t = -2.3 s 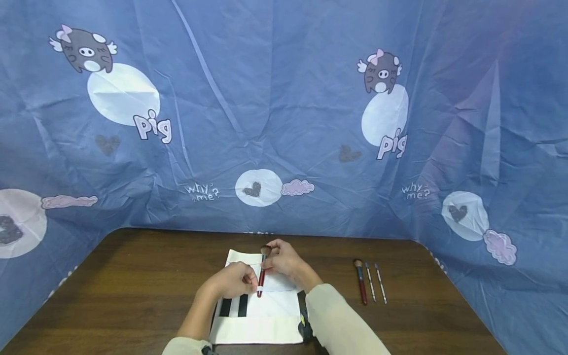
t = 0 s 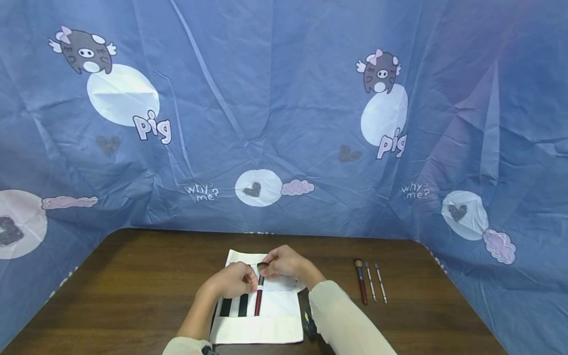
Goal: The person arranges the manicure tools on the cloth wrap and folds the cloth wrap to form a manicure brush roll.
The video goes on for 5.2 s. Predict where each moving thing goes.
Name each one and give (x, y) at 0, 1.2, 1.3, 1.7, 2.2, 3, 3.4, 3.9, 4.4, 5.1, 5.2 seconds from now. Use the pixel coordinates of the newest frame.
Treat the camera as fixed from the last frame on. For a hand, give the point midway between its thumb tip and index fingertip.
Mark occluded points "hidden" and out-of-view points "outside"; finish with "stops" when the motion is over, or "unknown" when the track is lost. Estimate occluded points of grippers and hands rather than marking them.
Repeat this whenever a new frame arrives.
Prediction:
red-handled makeup brush: (260, 289) (259, 296) (259, 296) (257, 303) stops
red-handled makeup brush: (361, 282) (361, 282) (361, 282) (361, 282) (361, 282) (361, 282) (361, 282) (351, 281) (339, 281) (334, 273) (333, 272)
right hand: (261, 266) (261, 274) (261, 274) (273, 265) (303, 261) (357, 266) (351, 266) (336, 267) (325, 266) (320, 263) (319, 261)

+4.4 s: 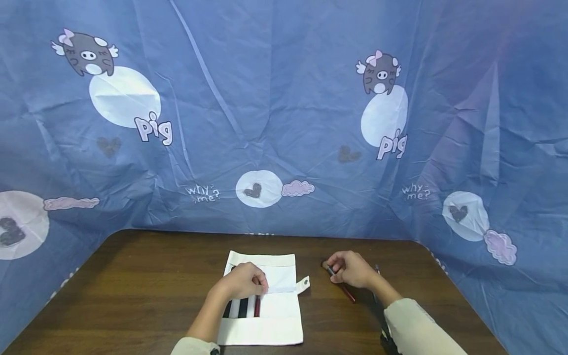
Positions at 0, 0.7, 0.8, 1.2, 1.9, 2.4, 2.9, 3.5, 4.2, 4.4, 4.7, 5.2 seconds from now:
red-handled makeup brush: (340, 282) (335, 274) (334, 273) (327, 265) (302, 252) (285, 250) (282, 252) (276, 262) (273, 269) (273, 271) (272, 274) (272, 277)
right hand: (325, 268) (321, 264) (320, 262) (314, 253) (293, 237) (282, 233) (280, 234) (274, 244) (272, 251) (272, 251) (271, 253) (270, 256)

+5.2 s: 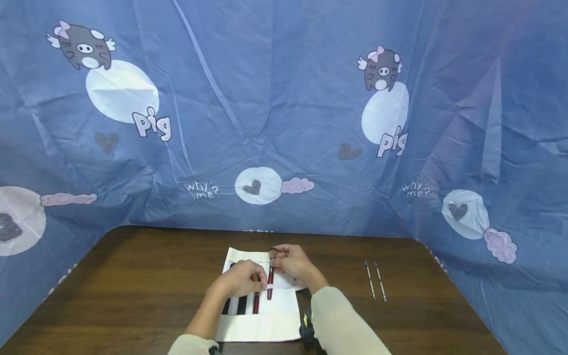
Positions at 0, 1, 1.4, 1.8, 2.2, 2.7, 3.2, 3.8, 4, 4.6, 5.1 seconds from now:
red-handled makeup brush: (271, 274) (269, 280) (269, 283) (269, 286) (268, 288) (269, 291) (269, 293) (270, 300) stops
left hand: (263, 283) (263, 282) (263, 282) (262, 282) (262, 282) (262, 283) (263, 283) (263, 283) (263, 283) (264, 281) (274, 280)
right hand: (269, 254) (269, 259) (270, 260) (270, 263) (270, 265) (270, 268) (271, 271) (282, 262) (293, 257) (344, 253) (374, 261)

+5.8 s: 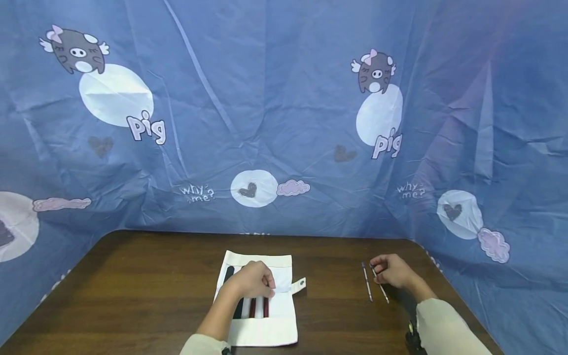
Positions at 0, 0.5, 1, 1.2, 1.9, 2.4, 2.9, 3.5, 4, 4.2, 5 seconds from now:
slim silver manicure tool: (380, 283) (380, 281) (382, 278) (382, 276) (373, 262) (350, 252) (323, 243) (295, 246) (281, 259) (279, 263) (277, 271)
right hand: (366, 269) (368, 266) (369, 262) (368, 260) (361, 243) (342, 233) (319, 225) (293, 227) (280, 239) (278, 244) (277, 252)

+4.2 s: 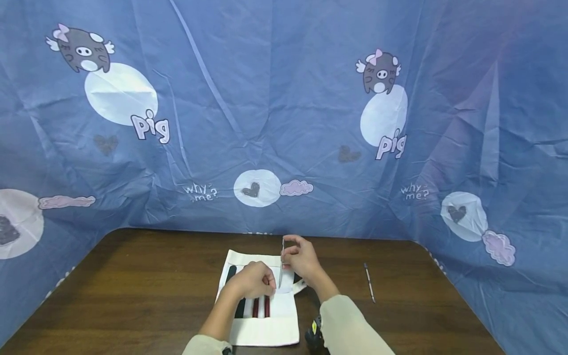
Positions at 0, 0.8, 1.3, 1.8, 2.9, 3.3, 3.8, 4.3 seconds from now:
slim silver manicure tool: (281, 263) (279, 271) (280, 272) (279, 276) (279, 284) (279, 287) (279, 289) (279, 293)
right hand: (281, 244) (279, 252) (279, 253) (278, 258) (278, 261) (278, 262) (278, 264) (278, 267)

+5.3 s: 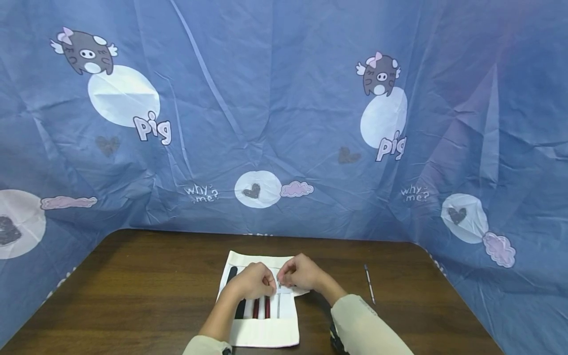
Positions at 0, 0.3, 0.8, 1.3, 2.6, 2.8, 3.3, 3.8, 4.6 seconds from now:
slim silver manicure tool: (370, 284) (370, 284) (370, 284) (370, 284) (370, 284) (370, 284) (372, 284) (377, 279) (365, 269)
right hand: (278, 275) (277, 276) (293, 262) (322, 254) (357, 264) (357, 264) (359, 266) (361, 265) (349, 248)

